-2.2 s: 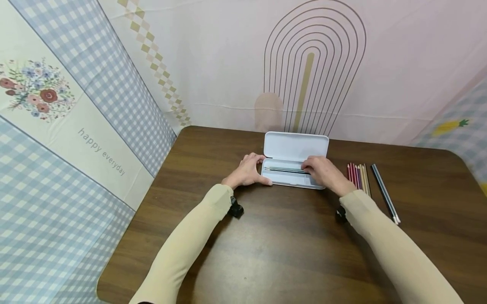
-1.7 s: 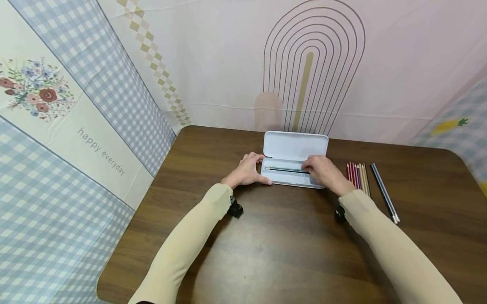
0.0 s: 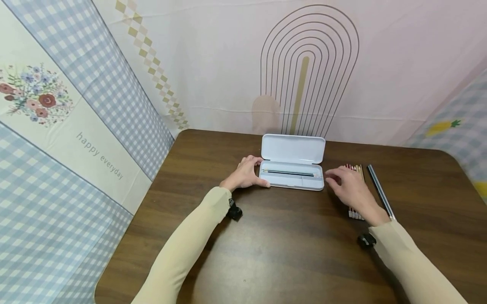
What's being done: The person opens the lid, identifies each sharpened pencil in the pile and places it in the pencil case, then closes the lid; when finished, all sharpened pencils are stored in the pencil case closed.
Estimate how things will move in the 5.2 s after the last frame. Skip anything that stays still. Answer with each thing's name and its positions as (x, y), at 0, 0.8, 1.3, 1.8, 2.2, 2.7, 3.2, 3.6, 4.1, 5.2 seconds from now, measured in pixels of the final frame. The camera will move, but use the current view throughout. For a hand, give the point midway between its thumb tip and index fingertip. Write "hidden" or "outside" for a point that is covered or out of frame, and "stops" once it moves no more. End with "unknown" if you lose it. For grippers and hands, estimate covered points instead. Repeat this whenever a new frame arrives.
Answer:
yellow pencil: (358, 170) (358, 170) (358, 170) (358, 170) (358, 170) (362, 189) (365, 190) (368, 190) (368, 186) (332, 175)
right hand: (328, 177) (360, 195) (367, 202) (369, 205) (371, 207) (370, 207) (370, 206) (369, 208) (371, 205) (347, 190)

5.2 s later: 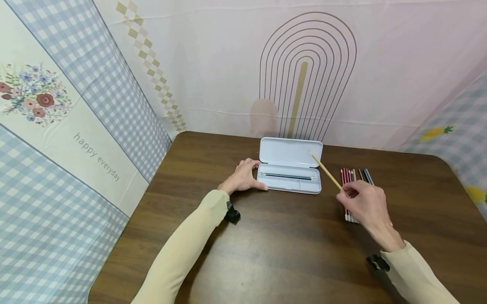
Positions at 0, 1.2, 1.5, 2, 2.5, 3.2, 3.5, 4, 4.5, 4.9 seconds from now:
yellow pencil: (331, 177) (294, 171) (289, 171) stops
right hand: (344, 193) (313, 177) (307, 175) (303, 174) (303, 174) (305, 175) (306, 172) (320, 169) (338, 177) (349, 188)

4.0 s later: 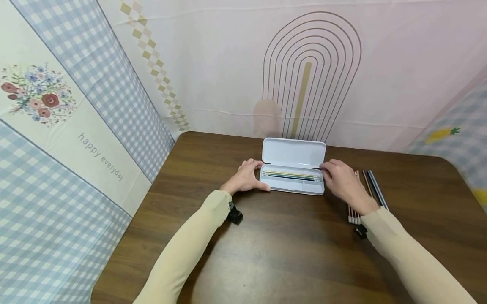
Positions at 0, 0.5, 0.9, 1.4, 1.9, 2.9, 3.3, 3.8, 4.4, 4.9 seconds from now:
black and white striped pencil: (357, 183) (357, 183) (357, 183) (357, 183) (359, 194) (361, 197) (362, 197) (362, 193) (343, 180) (315, 173)
right hand: (323, 170) (341, 179) (352, 190) (360, 202) (361, 205) (363, 207) (364, 205) (363, 203) (347, 192) (327, 181)

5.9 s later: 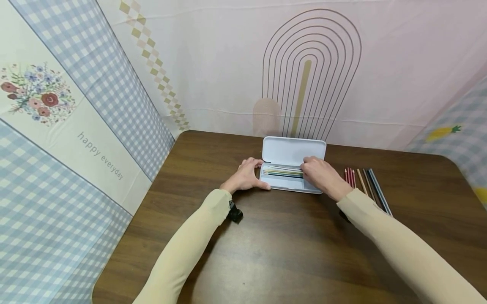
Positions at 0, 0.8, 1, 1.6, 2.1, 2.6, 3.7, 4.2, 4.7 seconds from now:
pinkish red pencil: (354, 180) (354, 180) (354, 180) (354, 180) (354, 180) (354, 180) (354, 180) (357, 193) (357, 194)
right hand: (307, 172) (303, 168) (302, 169) (303, 169) (303, 170) (311, 167) (354, 194) (360, 208) (362, 209)

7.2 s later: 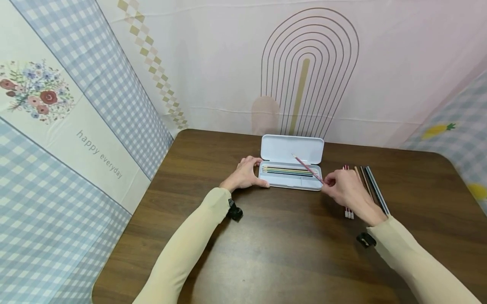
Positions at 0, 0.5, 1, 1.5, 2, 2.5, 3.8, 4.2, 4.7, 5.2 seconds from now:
pinkish red pencil: (314, 174) (303, 171) (293, 170) (289, 170) stops
red pencil: (345, 210) (345, 210) (345, 210) (345, 210) (345, 210) (345, 210) (345, 210) (345, 210) (350, 189) (352, 191)
right hand: (326, 186) (317, 182) (312, 175) (307, 174) (305, 174) (305, 174) (336, 187) (341, 195) (345, 199) (348, 199)

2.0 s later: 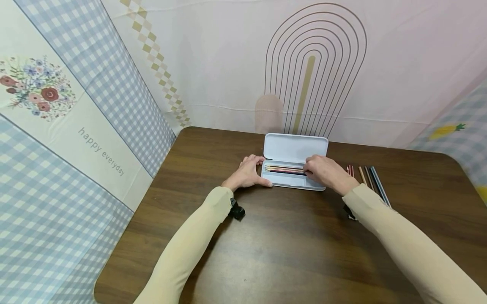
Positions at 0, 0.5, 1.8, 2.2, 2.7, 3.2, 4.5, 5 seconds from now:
red pencil: (348, 170) (348, 170) (348, 170) (348, 170) (352, 190) (354, 192) (358, 188) (347, 178)
right hand: (309, 174) (309, 174) (340, 188) (345, 196) (349, 200) (352, 200) (354, 197) (348, 188)

